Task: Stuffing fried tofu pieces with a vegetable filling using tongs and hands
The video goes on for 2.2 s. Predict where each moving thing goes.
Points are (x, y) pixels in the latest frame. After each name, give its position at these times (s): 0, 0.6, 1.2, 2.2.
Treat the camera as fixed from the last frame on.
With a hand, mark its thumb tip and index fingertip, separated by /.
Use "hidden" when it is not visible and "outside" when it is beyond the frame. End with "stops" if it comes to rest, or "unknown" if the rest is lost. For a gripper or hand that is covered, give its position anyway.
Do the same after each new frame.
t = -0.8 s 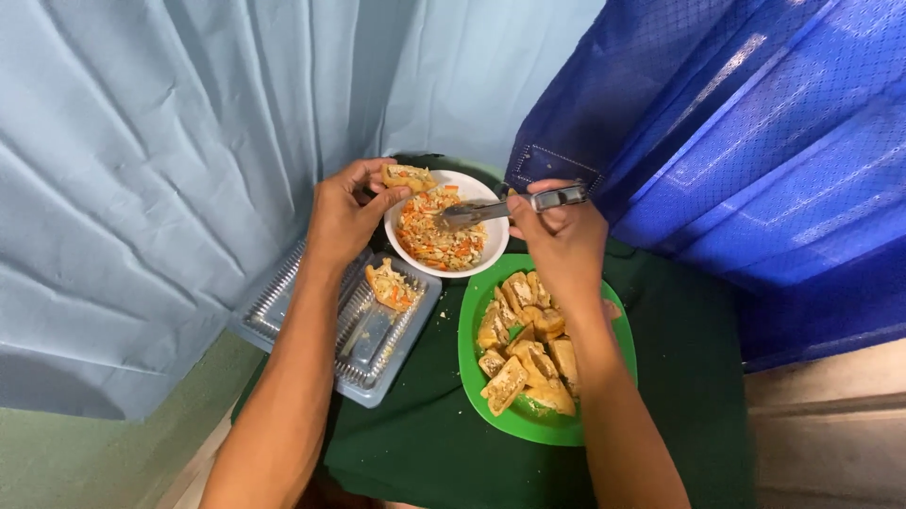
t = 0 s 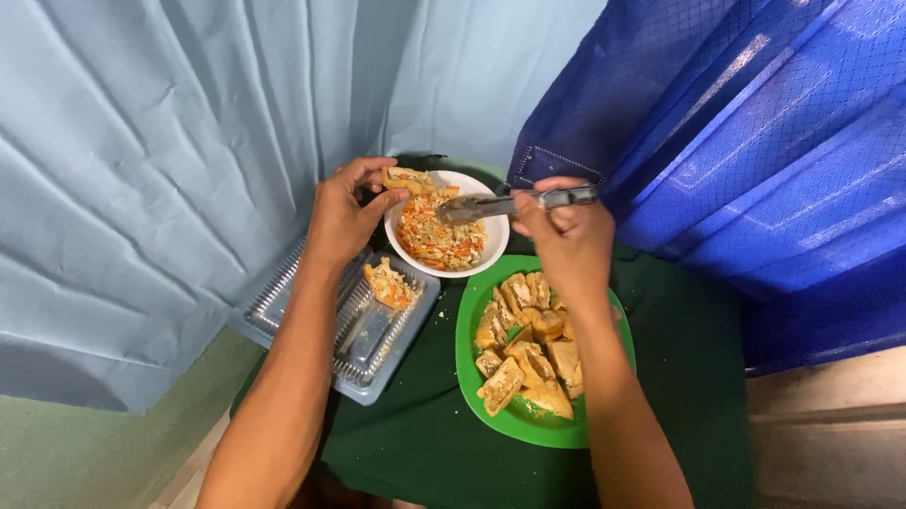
metal tongs: (512, 204) (538, 182) (506, 207) (538, 187)
slit fried tofu piece: (408, 180) (429, 197) (414, 181) (434, 201)
left hand: (408, 199)/(392, 167) (427, 215)/(419, 182) (414, 199)/(399, 166) (430, 219)/(424, 181)
right hand: (521, 199)/(537, 190) (570, 179)/(585, 171) (515, 208)/(534, 195) (559, 185)/(578, 170)

